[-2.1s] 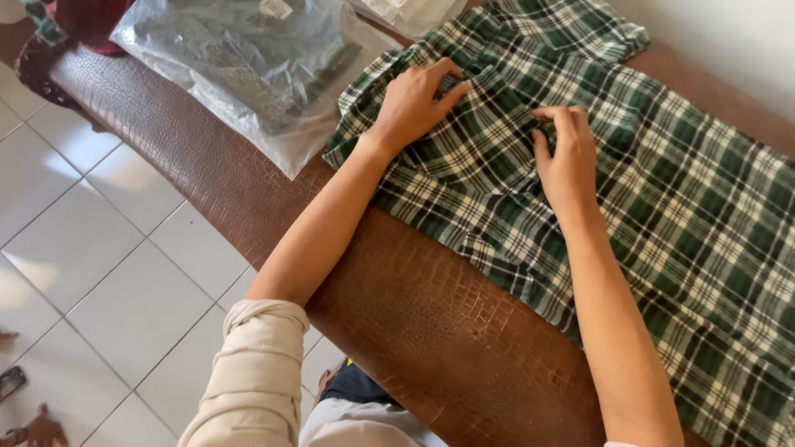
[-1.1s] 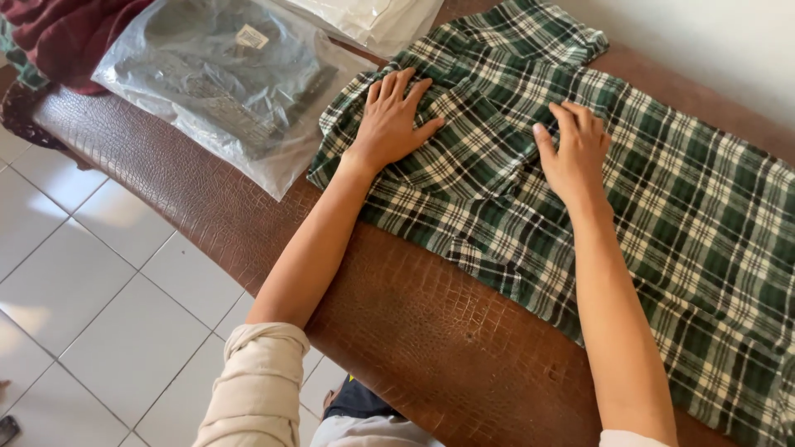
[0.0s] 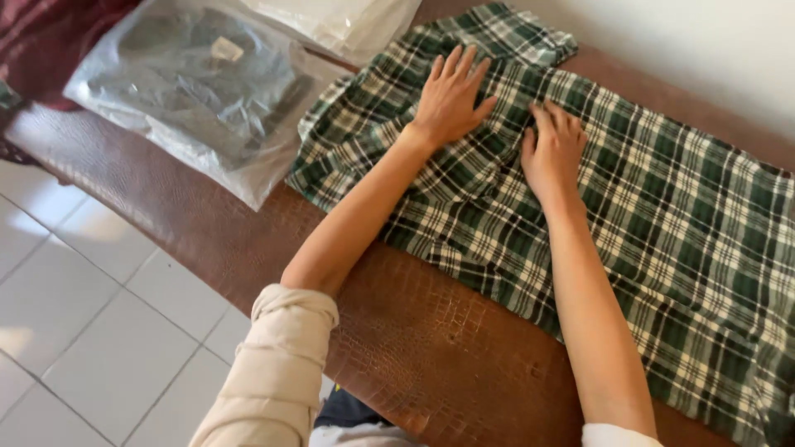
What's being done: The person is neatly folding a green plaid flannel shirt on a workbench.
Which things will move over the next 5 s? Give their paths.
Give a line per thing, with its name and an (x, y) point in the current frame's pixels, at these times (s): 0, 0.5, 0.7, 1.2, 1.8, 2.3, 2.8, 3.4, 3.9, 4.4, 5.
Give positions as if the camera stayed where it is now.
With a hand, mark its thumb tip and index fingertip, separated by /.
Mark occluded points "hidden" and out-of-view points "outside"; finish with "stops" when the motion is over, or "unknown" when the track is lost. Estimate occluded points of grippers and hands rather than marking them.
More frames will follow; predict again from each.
left hand: (497, 98)/(487, 57) (496, 112)/(491, 70) (495, 112)/(490, 71) (494, 105)/(488, 64) (495, 104)/(488, 65) (493, 102)/(485, 63) (492, 106)/(488, 66) (503, 93)/(506, 78) (553, 111)/(555, 68) stops
right hand: (529, 128)/(531, 104) (640, 142)/(663, 120) (691, 158)/(718, 138) (657, 148)/(670, 120) (648, 152)/(660, 126) (647, 149)/(657, 125) (650, 153)/(659, 126) (667, 152)/(691, 118) (768, 176)/outside (614, 149)/(642, 114) (704, 170)/(730, 122)

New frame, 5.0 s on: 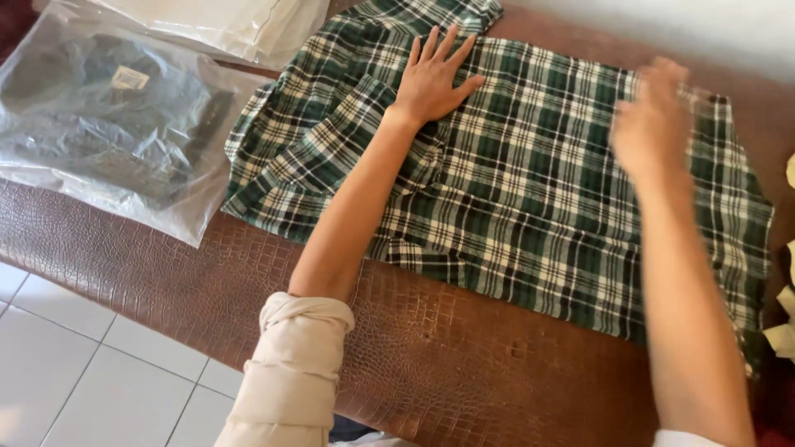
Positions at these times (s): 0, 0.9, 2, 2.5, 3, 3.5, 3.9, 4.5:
left hand: (481, 80)/(474, 36) (431, 129)/(430, 82) (426, 127)/(428, 86) (413, 157)/(412, 111) (414, 159)/(414, 109) (483, 263)/(492, 202) (473, 266)/(485, 206) (389, 223)/(398, 170)
right hand: (634, 118)/(651, 65) (571, 108)/(591, 78) (584, 113)/(603, 85) (427, 178)/(427, 130) (624, 213)/(640, 171) (492, 255)/(499, 201) (661, 293)/(691, 251) (502, 268)/(501, 215)

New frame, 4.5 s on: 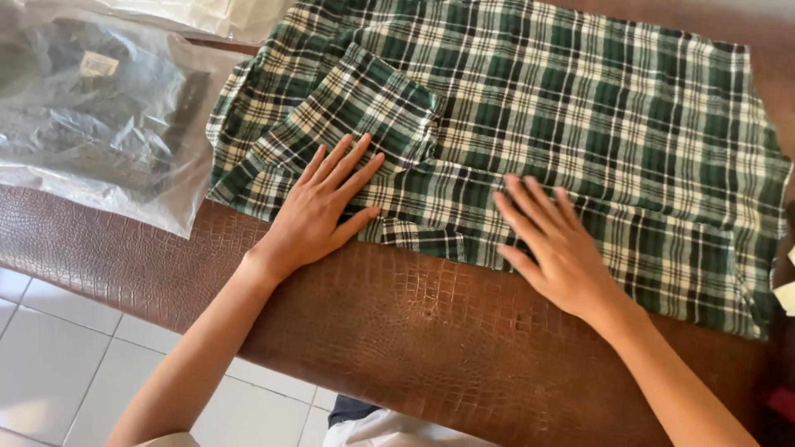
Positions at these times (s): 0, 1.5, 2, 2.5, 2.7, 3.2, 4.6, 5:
left hand: (381, 212)/(385, 157) (339, 85)/(327, 80) (330, 85)/(347, 79) (398, 140)/(400, 93) (387, 126)/(373, 80) (428, 176)/(416, 112) (369, 226)/(361, 159) (325, 1)/outside
right hand: (500, 250)/(496, 196) (430, 128)/(435, 116) (406, 163)/(402, 150) (397, 170)/(398, 124) (400, 176)/(401, 120) (506, 226)/(515, 167) (646, 280)/(665, 225) (675, 157)/(672, 133)

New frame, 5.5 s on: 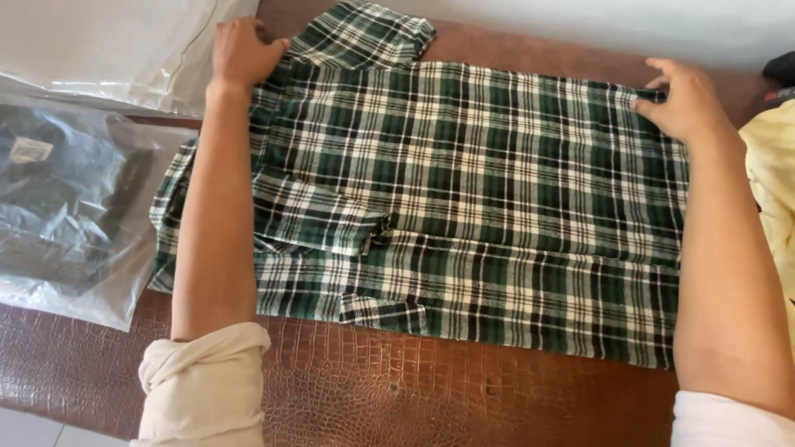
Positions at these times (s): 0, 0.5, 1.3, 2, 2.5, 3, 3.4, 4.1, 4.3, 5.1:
green plaid flannel shirt: (447, 196) (450, 200) (446, 254) (450, 250) (446, 246) (449, 245) (447, 241) (446, 247) (448, 250) (438, 249)
left hand: (288, 41)/(268, 35) (277, 27)/(264, 31) (218, 170)/(211, 166) (249, 197)/(231, 184) (251, 153)/(236, 152) (256, 166)/(254, 144) (266, 156)/(261, 130) (249, 153)/(251, 144) (257, 158)/(251, 146) (245, 180)/(239, 161)
right hand: (636, 102)/(646, 59) (649, 99)/(664, 86) (678, 232)/(677, 218) (630, 237)/(628, 216) (455, 201)/(455, 180) (466, 211)/(451, 199) (565, 224)/(547, 188) (638, 231)/(624, 215) (514, 219)/(505, 207) (382, 175)/(398, 190)

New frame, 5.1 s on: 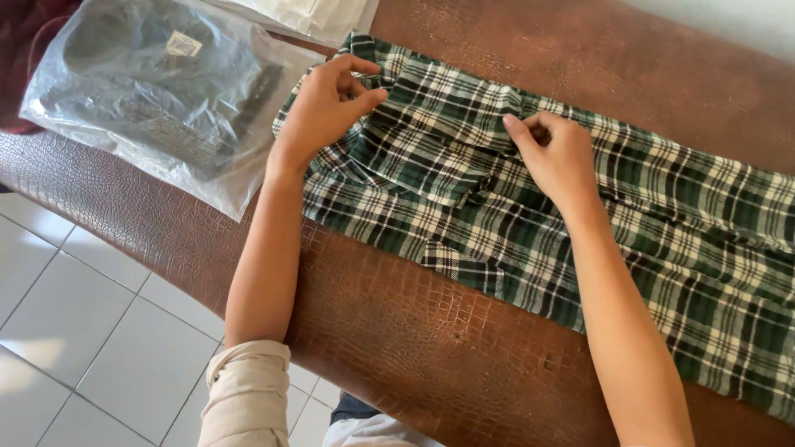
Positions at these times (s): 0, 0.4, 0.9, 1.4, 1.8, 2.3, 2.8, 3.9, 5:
left hand: (385, 92)/(381, 75) (386, 107)/(381, 83) (386, 107)/(387, 81) (429, 148)/(414, 146) (466, 141)/(465, 85) (465, 140)/(466, 84) (489, 148)/(485, 144) (476, 139)/(474, 138) (433, 141)/(434, 135)
right hand: (505, 119)/(511, 140) (505, 124)/(513, 134) (504, 129)/(523, 130) (491, 165)/(492, 157) (472, 153)/(472, 109) (642, 185)/(661, 148) (788, 235)/(777, 221) outside outside

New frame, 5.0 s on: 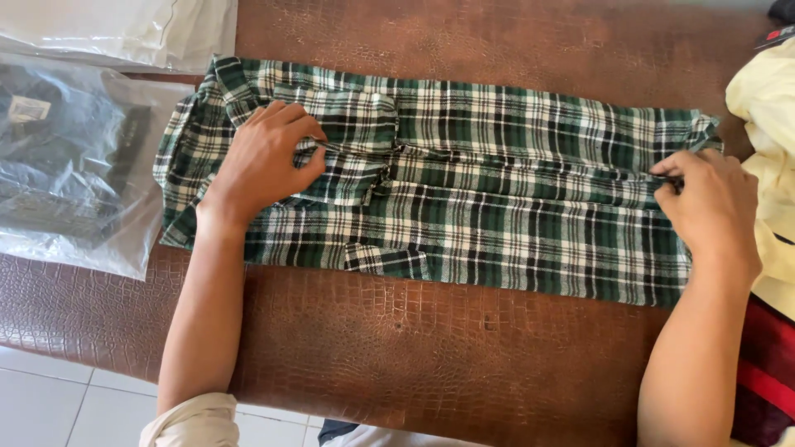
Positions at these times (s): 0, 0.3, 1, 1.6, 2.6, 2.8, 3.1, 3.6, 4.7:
left hand: (320, 147)/(320, 142) (383, 103)/(391, 75) (408, 116)/(400, 65) (372, 144)/(370, 114) (301, 145)/(310, 142) (295, 140)/(306, 140) (289, 147)/(293, 143) (357, 116)/(361, 91) (345, 97)/(345, 59)
right hand: (668, 185)/(657, 173) (567, 140)/(570, 103) (640, 111)/(694, 82) (632, 188)/(618, 148) (675, 189)/(672, 182) (677, 196)/(672, 186) (680, 196)/(671, 190) (618, 177)/(624, 135) (418, 126)/(429, 80)

